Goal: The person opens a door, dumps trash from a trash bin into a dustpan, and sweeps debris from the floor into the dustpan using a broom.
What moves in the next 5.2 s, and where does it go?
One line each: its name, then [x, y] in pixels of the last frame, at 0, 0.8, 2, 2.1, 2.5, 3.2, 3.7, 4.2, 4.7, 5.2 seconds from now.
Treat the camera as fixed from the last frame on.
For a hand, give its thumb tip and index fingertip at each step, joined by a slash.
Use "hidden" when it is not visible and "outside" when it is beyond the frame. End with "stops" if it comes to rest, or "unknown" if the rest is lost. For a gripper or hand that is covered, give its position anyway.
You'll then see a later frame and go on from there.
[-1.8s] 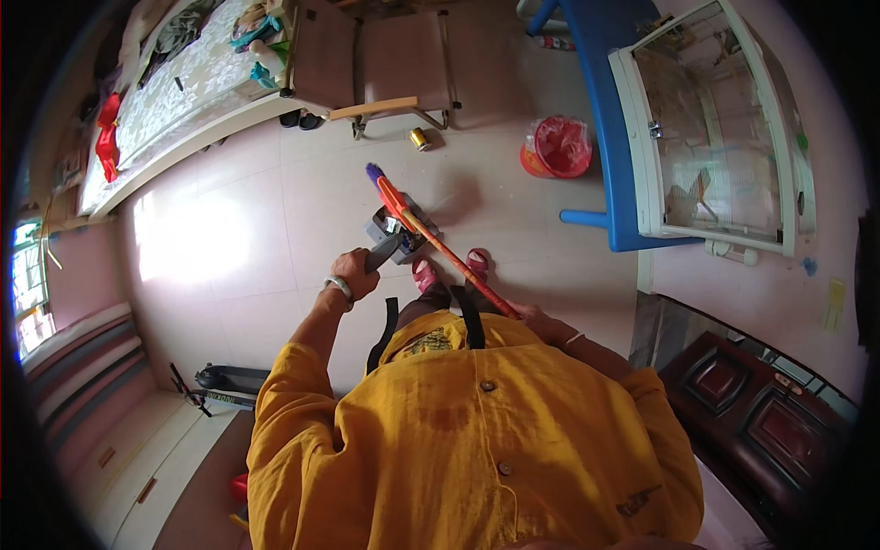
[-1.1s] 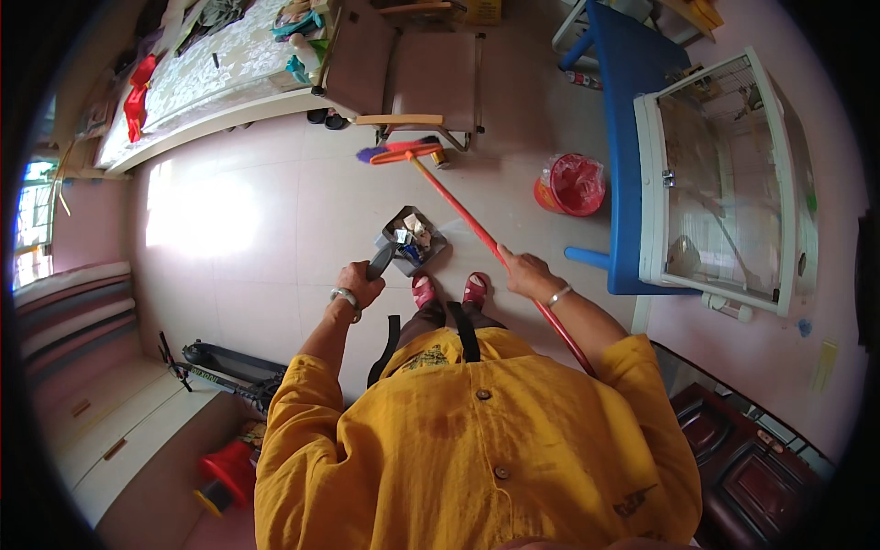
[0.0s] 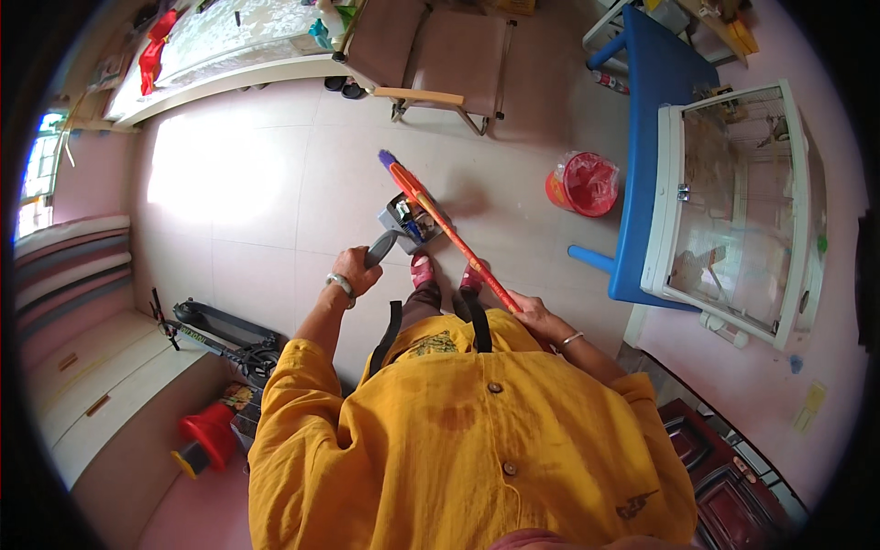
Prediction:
orange broom with purple bristles: [440, 220] [494, 198] [469, 206] [462, 187] [454, 175] [414, 206] [485, 248] [450, 267] [479, 248] [486, 225]
gray long-handled dustpan: [408, 223] [386, 238] [368, 300] [371, 299] [376, 293] [354, 305] [346, 321] [352, 326] [369, 317] [389, 309]
gold drink can: [402, 212] [369, 241] [356, 316] [358, 314] [361, 307] [337, 321] [330, 337] [333, 331] [356, 325] [382, 314]
left hand: [377, 265]/[370, 262] [342, 323]/[342, 325] [355, 390]/[357, 393] [354, 389]/[356, 391] [352, 393]/[354, 393] [345, 397]/[346, 395] [340, 401]/[342, 401] [334, 409]/[336, 409] [338, 406]/[339, 406] [342, 405]/[343, 405]
right hand: [512, 313]/[504, 289] [532, 270]/[531, 252] [565, 263]/[556, 248] [550, 244]/[542, 229] [532, 233]/[525, 217] [506, 246]/[495, 229] [597, 296]/[585, 276] [557, 302]/[544, 286] [583, 307]/[571, 290] [560, 284]/[552, 267]

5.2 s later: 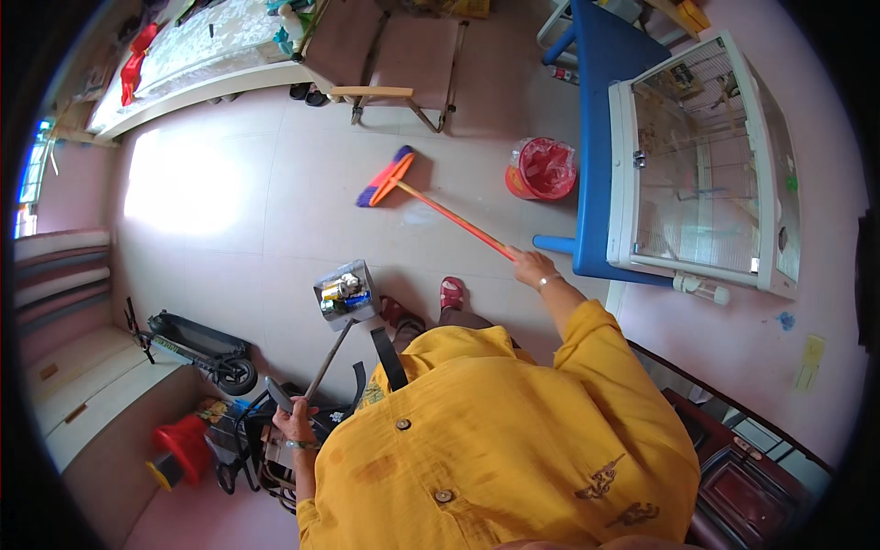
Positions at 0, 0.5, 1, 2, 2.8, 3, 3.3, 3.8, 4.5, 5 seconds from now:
orange broom with purple bristles: [440, 210] [485, 264] [472, 282] [484, 283] [489, 268] [499, 278] [471, 259] [381, 227] [450, 241] [464, 236]
gray long-handled dustpan: [345, 296] [354, 281] [359, 271] [353, 288] [366, 289] [368, 291] [365, 304] [346, 330] [349, 325] [357, 313]
gold drink can: [333, 291] [343, 275] [349, 265] [342, 279] [355, 283] [355, 286] [352, 300] [330, 327] [335, 320] [346, 304]
left hand: [301, 397]/[303, 398] [301, 370]/[301, 371] [299, 359]/[300, 359] [298, 365]/[299, 366] [311, 387]/[312, 386] [317, 389]/[318, 388] [323, 396]/[325, 397] [336, 420]/[338, 419] [331, 399]/[332, 400] [336, 386]/[335, 386]
right hand: [521, 263]/[510, 247] [547, 358]/[544, 340] [522, 382]/[523, 368] [555, 388]/[550, 369] [573, 353]/[565, 330] [576, 361]/[568, 338] [564, 330]/[555, 309] [475, 244]/[461, 231] [570, 276]/[553, 259] [583, 274]/[561, 256]

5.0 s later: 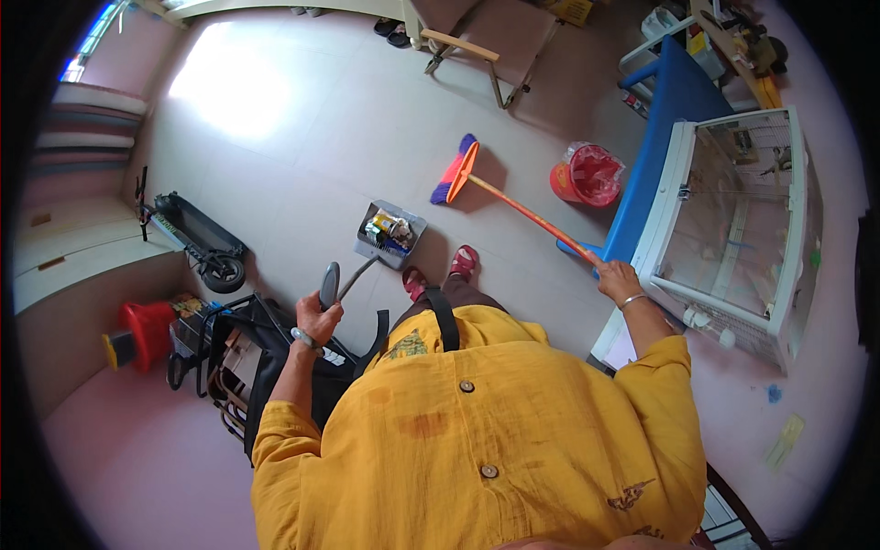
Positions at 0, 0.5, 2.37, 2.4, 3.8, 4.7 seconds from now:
orange broom with purple bristles: [512, 202] [520, 205] [483, 237] [485, 233] [497, 231] [488, 240]
gray long-handled dustpan: [389, 235] [410, 226] [408, 221] [407, 222] [422, 225] [415, 224]
gold drink can: [384, 221] [410, 211] [405, 205] [404, 204] [424, 177] [424, 177]
left hand: [341, 302]/[339, 303] [364, 275]/[356, 272] [386, 245]/[379, 243] [386, 245]/[379, 243] [389, 248]/[380, 248] [391, 252]/[381, 250]
right hand: [610, 275]/[594, 253] [547, 291]/[550, 271] [526, 351]/[527, 319] [525, 347]/[527, 316] [518, 340]/[521, 310] [529, 344]/[524, 312]

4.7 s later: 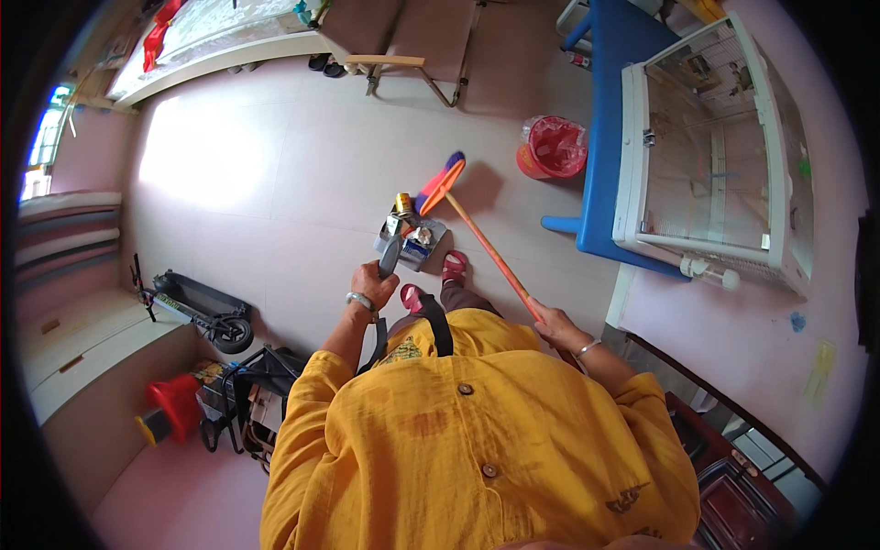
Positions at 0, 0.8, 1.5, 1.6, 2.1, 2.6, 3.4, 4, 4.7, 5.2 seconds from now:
orange broom with purple bristles: [481, 238] [464, 262] [503, 319] [509, 322] [505, 289] [421, 217] [521, 324] [641, 431] [577, 355] [514, 281]
gray long-handled dustpan: [411, 242] [411, 251] [462, 272] [472, 277] [462, 290] [363, 274] [378, 289] [576, 288] [550, 296] [395, 261]
gold drink can: [404, 203] [426, 244] [457, 272] [461, 276] [485, 298] [378, 276] [400, 293] [599, 300] [584, 307] [424, 260]
left hand: [397, 274]/[387, 274] [398, 277]/[386, 276] [424, 319]/[413, 313] [430, 319]/[418, 314] [407, 336]/[399, 335] [339, 356]/[336, 356] [327, 351]/[326, 353] [503, 308]/[487, 307] [468, 344]/[456, 345] [347, 355]/[340, 358]
right hand: [543, 322]/[532, 294] [513, 342]/[512, 316] [525, 436]/[534, 411] [527, 433]/[536, 408] [552, 398]/[553, 371] [466, 272]/[462, 248] [559, 395]/[557, 372] [620, 471]/[630, 455] [577, 465]/[578, 454] [585, 405]/[584, 409]

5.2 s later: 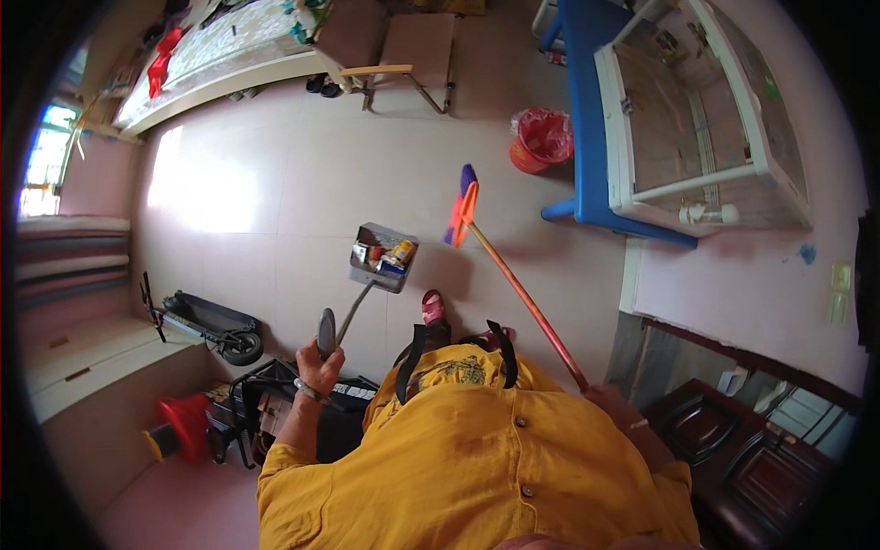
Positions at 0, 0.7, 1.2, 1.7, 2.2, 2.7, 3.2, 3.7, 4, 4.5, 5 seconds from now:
orange broom with purple bristles: [506, 272] [402, 184] [394, 187] [421, 199] [417, 192] [411, 189] [401, 183] [400, 198] [396, 206] [393, 207] [377, 204]
gray long-handled dustpan: [382, 258] [329, 284] [332, 300] [330, 298] [340, 306] [337, 313] [330, 313] [336, 326] [340, 321] [342, 310] [347, 305]
gold drink can: [401, 253] [342, 271] [345, 286] [338, 282] [348, 289] [343, 297] [336, 298] [342, 310] [347, 303] [350, 295] [356, 291]
left hand: [342, 347]/[337, 351] [299, 377]/[300, 380] [311, 385]/[313, 388] [329, 397]/[331, 399] [340, 398]/[343, 400] [349, 401]/[351, 402] [349, 399]/[352, 401] [352, 388]/[356, 389] [350, 378]/[352, 377] [354, 360]/[354, 359] [361, 350]/[360, 350]
right hand: [587, 392]/[587, 397] [459, 236]/[465, 243] [498, 266]/[497, 257] [494, 259]/[482, 238] [491, 245]/[477, 234] [488, 236]/[480, 230] [471, 226]/[472, 222] [469, 233]/[464, 219] [464, 247]/[456, 239] [473, 275]/[474, 249] [461, 262]/[453, 236]

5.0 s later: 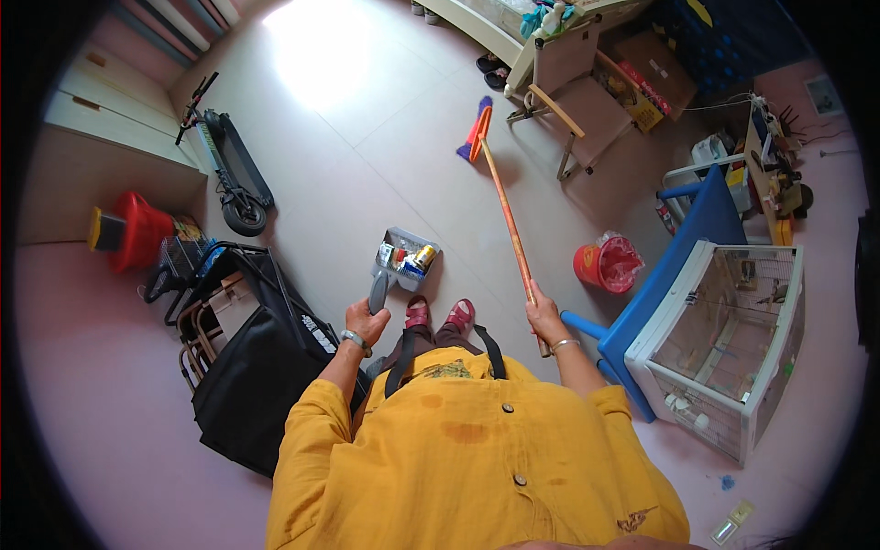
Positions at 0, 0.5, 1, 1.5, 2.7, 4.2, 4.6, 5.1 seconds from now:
orange broom with purple bristles: [505, 206] [503, 204] [501, 211] [502, 214] [552, 197] [521, 264] [537, 261] [524, 292]
right hand: [533, 305]/[537, 280] [537, 301]/[540, 276] [544, 311]/[545, 285] [547, 317]/[546, 291] [558, 267]/[557, 252] [555, 373]/[558, 354] [555, 373]/[559, 355] [564, 414]/[570, 395]

